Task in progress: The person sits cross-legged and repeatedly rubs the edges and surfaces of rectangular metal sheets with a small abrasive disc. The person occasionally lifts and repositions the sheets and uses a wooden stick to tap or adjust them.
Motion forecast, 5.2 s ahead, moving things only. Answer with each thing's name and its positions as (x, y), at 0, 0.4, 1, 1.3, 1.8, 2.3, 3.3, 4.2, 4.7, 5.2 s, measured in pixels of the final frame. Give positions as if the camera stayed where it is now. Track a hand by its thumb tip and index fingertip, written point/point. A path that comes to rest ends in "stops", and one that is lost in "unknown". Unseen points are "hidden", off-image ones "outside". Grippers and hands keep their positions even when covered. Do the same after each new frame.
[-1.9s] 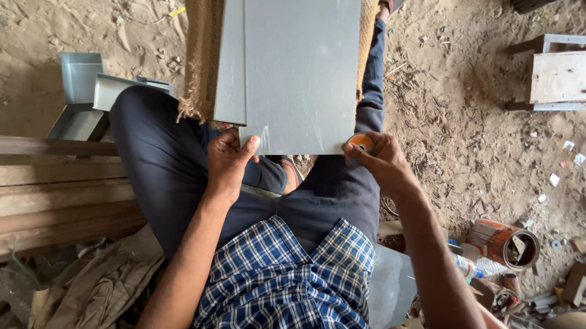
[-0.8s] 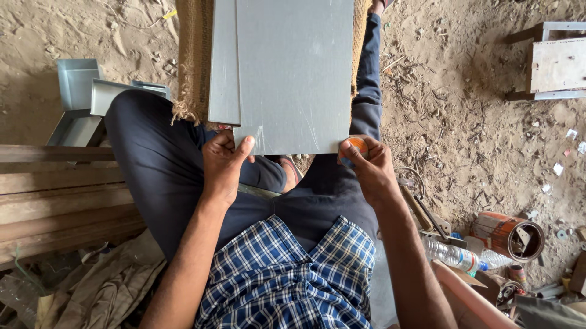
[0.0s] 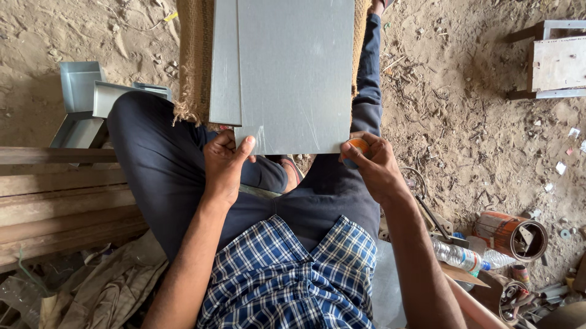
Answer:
large rectangular metal sheet: (296, 70) (290, 64) (298, 67) (301, 70) (294, 68) (302, 64) (300, 68) (301, 67) (300, 67) (309, 72)
small orange and blue abrasive disc: (355, 149) (358, 152) hidden hidden hidden (358, 155) (359, 154) (360, 154) (360, 154) (371, 151)
small square metal piece: (249, 140) (246, 138) (258, 142) (260, 144) (260, 142) (267, 136) (269, 139) (272, 139) (271, 139) (287, 146)
left hand: (252, 139)/(250, 144) (254, 137)/(254, 139) (262, 143)/(263, 144) (265, 145)/(264, 148) (235, 138)/(250, 144) (253, 139)/(251, 137) (257, 136)/(253, 134) (262, 136)/(255, 133) (238, 132)/(253, 136) (274, 142)/(279, 150)
right hand: (342, 146)/(342, 148) (352, 151)/(346, 147) (364, 149)/(359, 154) (359, 149)/(353, 151) (362, 139)/(355, 147) (368, 129)/(359, 142) (370, 127)/(359, 134) (369, 128)/(359, 137) (385, 130)/(360, 133) (392, 129)/(373, 133)

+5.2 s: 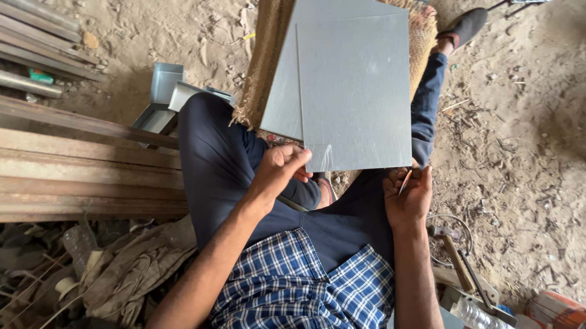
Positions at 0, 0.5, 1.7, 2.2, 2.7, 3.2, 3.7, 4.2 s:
small orange and blue abrasive disc: (405, 182) (406, 193) (345, 143) (341, 152) (356, 168) (340, 157) (345, 156) (345, 179)
left hand: (307, 151)/(311, 160) (332, 158)/(325, 171) (330, 157)/(331, 168) (329, 159)/(327, 172) (329, 158)/(328, 172) (330, 157)/(325, 174) (331, 156)/(329, 172) (332, 157)/(330, 171)
right hand: (431, 164)/(410, 164) (401, 193)/(403, 183) (339, 141)/(345, 141) (334, 146)/(337, 146) (352, 164)/(356, 168) (334, 154)/(341, 170) (338, 153)/(345, 173) (339, 181)/(344, 174)

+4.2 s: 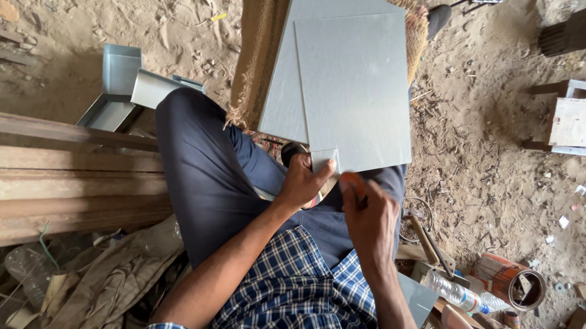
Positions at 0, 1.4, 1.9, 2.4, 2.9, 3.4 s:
large rectangular metal sheet: (353, 92) (343, 127) stops
small orange and blue abrasive disc: (353, 186) (320, 163) (308, 146) (288, 148) (289, 147) (277, 138)
small square metal piece: (325, 162) (275, 153) stops
left hand: (333, 162)/(331, 175) (278, 158)/(267, 137) (279, 163)/(266, 146) stops
right hand: (348, 189)/(350, 180) (324, 167)/(323, 171) (313, 156)/(318, 148) (295, 157)/(296, 151) (298, 157)/(297, 151) (284, 146)/(284, 139)

